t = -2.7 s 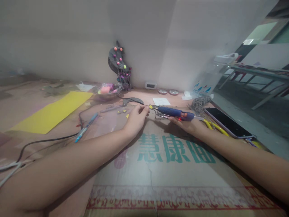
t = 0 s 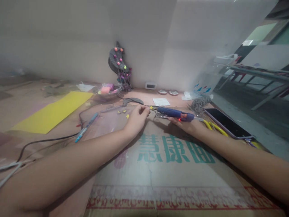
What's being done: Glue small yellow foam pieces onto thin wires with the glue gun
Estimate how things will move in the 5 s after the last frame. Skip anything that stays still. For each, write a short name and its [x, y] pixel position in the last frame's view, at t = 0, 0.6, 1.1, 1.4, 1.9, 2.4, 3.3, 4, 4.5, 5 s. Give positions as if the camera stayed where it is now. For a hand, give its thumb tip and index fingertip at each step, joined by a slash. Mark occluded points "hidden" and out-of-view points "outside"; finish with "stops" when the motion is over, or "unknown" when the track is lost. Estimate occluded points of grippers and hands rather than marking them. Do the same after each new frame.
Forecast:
blue hot glue gun: [174, 113] [173, 114] [178, 100] [184, 93] [175, 98] stops
yellow foam piece on thin wire: [151, 108] [150, 107] [151, 107] [152, 109] [154, 110] [156, 111] [160, 116] [162, 121] stops
left hand: [150, 108]/[149, 111] [148, 107]/[148, 110] [149, 108]/[149, 111] [150, 108]/[150, 112] [152, 109]/[151, 113] [153, 110]/[153, 114] [157, 115]/[157, 118] [161, 119]/[160, 123] [159, 117]/[159, 120] [160, 118]/[159, 121]
right hand: [167, 118]/[169, 117] [168, 118]/[170, 119] [174, 105]/[175, 102] [181, 99]/[181, 101] [177, 104]/[179, 99] [173, 107]/[174, 112] [166, 118]/[164, 118] [166, 119]/[164, 119] [163, 119]/[162, 123] [164, 117]/[163, 125]

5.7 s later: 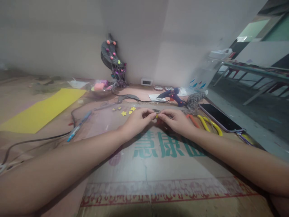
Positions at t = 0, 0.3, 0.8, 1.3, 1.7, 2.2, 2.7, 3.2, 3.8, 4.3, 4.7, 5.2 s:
right hand: [158, 115]/[159, 123] [164, 109]/[158, 119] [166, 106]/[165, 111] [165, 109]/[163, 113] [164, 111]/[161, 108] [163, 112]/[160, 111] [164, 111]/[159, 110] [161, 113]/[159, 114] [160, 115]/[156, 113] [160, 114]/[157, 112] [160, 114]/[157, 115] [160, 114]/[156, 116]

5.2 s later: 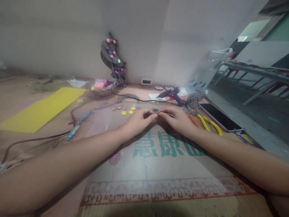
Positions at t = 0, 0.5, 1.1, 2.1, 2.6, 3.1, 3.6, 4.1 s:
yellow foam piece on thin wire: [158, 115] [157, 114] [157, 115] [153, 110] [152, 109] [153, 110] [154, 112] [155, 112]
left hand: [157, 115]/[156, 119] [156, 114]/[154, 118] [157, 114]/[154, 119] [153, 109]/[152, 115] [152, 107]/[150, 113] [153, 109]/[151, 115] [154, 111]/[152, 116] [155, 111]/[152, 116]
right hand: [160, 113]/[156, 115] [168, 103]/[168, 107] [169, 106]/[165, 105] [170, 104]/[165, 102] [162, 114]/[158, 112] [162, 113]/[158, 111] [162, 113]/[158, 112] [165, 108]/[161, 105]

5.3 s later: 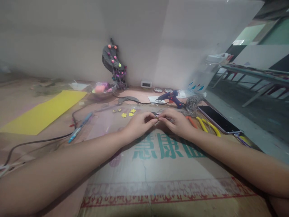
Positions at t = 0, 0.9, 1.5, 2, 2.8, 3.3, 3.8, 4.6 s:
yellow foam piece on thin wire: [158, 119] [154, 121] [154, 122] stops
left hand: [157, 120]/[157, 122] [150, 111]/[144, 114] [126, 106]/[125, 109] unknown
right hand: [160, 118]/[159, 121] [157, 121]/[154, 122] stops

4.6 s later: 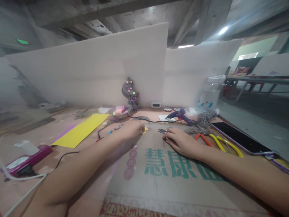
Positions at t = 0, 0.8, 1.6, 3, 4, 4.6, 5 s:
left hand: [142, 132]/[144, 132] [143, 131]/[145, 132] [143, 132]/[143, 132] [144, 132]/[144, 133] [137, 133]/[139, 132] [137, 128]/[139, 129] [135, 128]/[139, 128]

